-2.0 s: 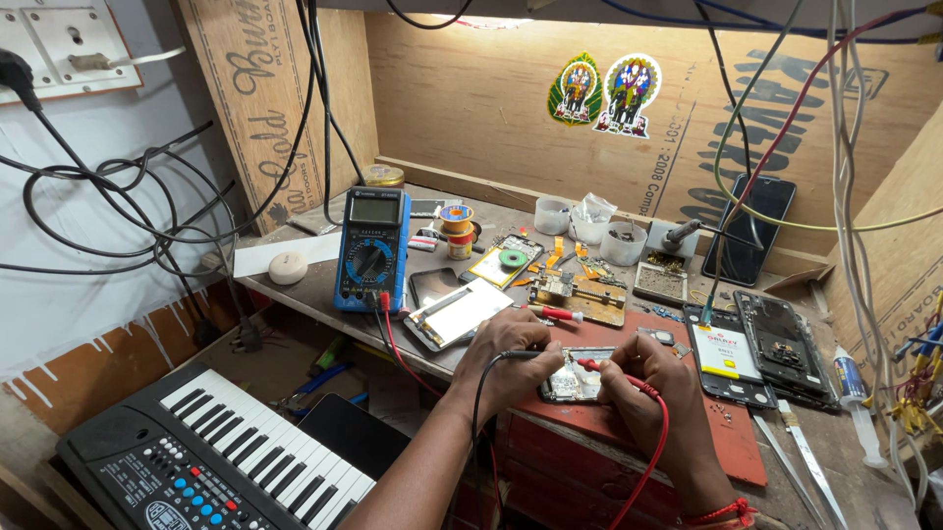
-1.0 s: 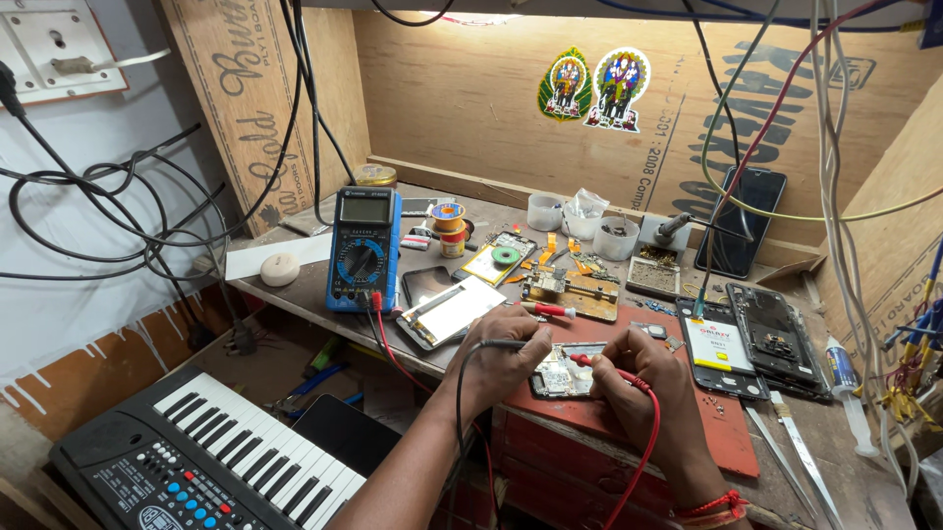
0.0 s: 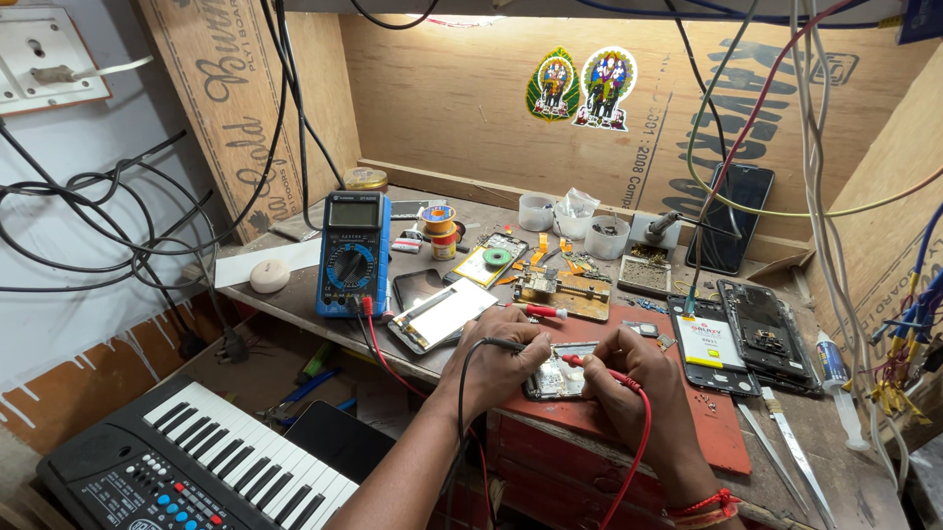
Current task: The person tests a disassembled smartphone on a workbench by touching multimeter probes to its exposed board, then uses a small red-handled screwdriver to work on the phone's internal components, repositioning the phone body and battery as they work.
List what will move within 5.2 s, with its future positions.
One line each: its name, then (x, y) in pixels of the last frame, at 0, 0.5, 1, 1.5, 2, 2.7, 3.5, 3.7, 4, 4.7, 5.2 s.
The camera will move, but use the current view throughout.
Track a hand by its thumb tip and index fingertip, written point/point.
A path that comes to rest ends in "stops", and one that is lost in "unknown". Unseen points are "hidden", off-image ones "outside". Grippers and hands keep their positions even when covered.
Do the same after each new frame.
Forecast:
black multimeter probe: (510, 346) (512, 347) (513, 346) (513, 346) (512, 347) (512, 348) (512, 348) (512, 348) (511, 346) (480, 333) (485, 338)
left hand: (547, 340)/(543, 349) (547, 339)/(542, 353) (550, 339)/(544, 351) (550, 340)/(545, 353) (548, 342)/(543, 350) (545, 343)/(537, 354) (547, 339)/(543, 349) (546, 337)/(541, 352) (546, 338)/(543, 347) (517, 341)/(510, 357) (519, 346)/(510, 363)

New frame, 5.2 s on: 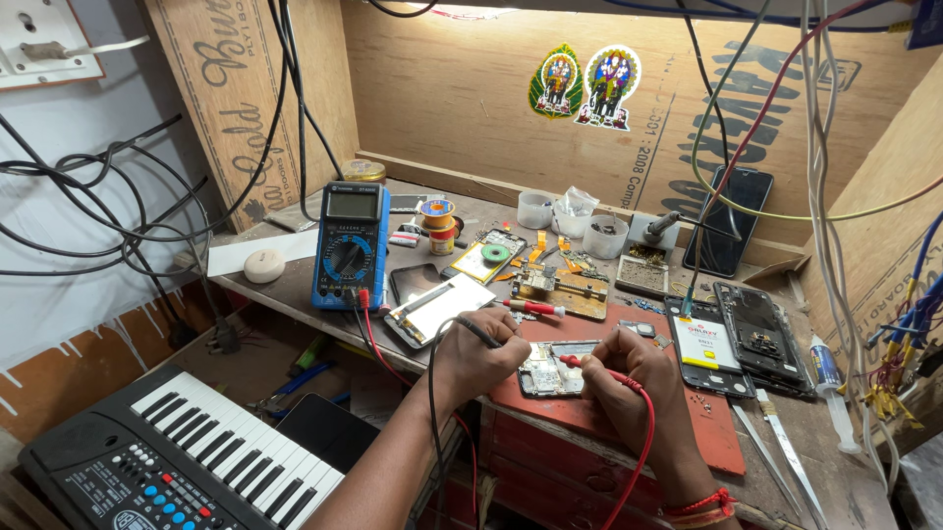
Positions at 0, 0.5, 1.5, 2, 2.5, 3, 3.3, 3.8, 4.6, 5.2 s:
black multimeter probe: (480, 334) (480, 334) (479, 336) (500, 352) (503, 355) stops
red multimeter probe: (595, 370) (596, 368) (609, 361) (615, 347) (606, 347) stops
left hand: (515, 344)/(504, 360) (516, 345)/(506, 359) (520, 340)/(506, 354) (554, 346)/(543, 358) (562, 355)/(553, 360) (563, 357)/(555, 357) (561, 355)/(554, 357) (562, 357)/(553, 358) stops
right hand: (585, 357)/(592, 372) (585, 358)/(591, 371) (599, 345)/(596, 347) (606, 334)/(591, 361) (598, 341)/(584, 365) stops

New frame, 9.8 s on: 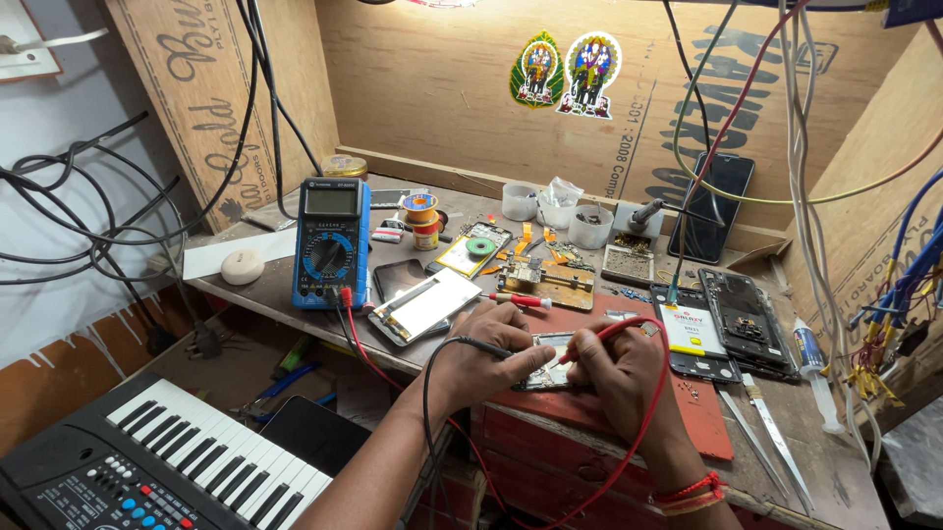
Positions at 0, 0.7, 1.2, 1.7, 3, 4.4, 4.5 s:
black multimeter probe: (489, 347) (472, 345) (480, 357) (484, 359) (452, 356) (513, 372) (513, 374)
red multimeter probe: (595, 339) (672, 327) (699, 330) (696, 334) (695, 338) (530, 337) (530, 337)
left hand: (549, 358)/(535, 359) (503, 294)/(483, 329) (506, 301)/(495, 335) (511, 305)/(500, 334) (473, 293)/(469, 328) (541, 350)/(524, 361) (538, 347)/(524, 356)
right hand: (585, 333)/(578, 352) (654, 311)/(652, 305) (690, 315)/(692, 309) (686, 319)/(684, 313) (680, 322)/(687, 313) (568, 383)/(533, 333) (572, 379)/(539, 333)

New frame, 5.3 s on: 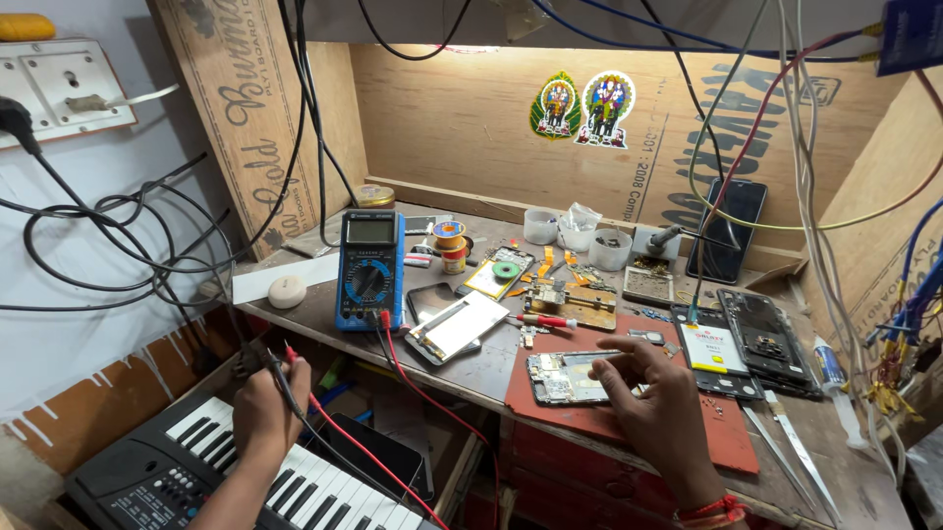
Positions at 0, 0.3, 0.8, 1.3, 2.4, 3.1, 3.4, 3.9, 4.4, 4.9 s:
red multimeter probe: (302, 378) (302, 402) (301, 403) (305, 410) stops
small red-handled screwdriver: (548, 321) (548, 321) (548, 321) (548, 321) (548, 321) (545, 325) (552, 314) (586, 293) (575, 284) (559, 294)
left hand: (301, 359)/(300, 391) (304, 386)/(293, 400) (309, 406)/(288, 415) (323, 339)/(312, 366) (517, 352)/(499, 324) (493, 344)/(494, 328) (495, 344)/(496, 333) (486, 340)/(490, 328) (508, 352)/(500, 365) (510, 353)/(507, 372)
right hand: (602, 364)/(603, 345) (602, 365)/(598, 356) (600, 365)/(597, 363) (614, 355)/(608, 352) (612, 311)/(609, 318) (562, 338)/(569, 325) (568, 321)/(573, 315) (582, 268)/(591, 250) (555, 314)/(553, 289) (547, 307)/(538, 320)

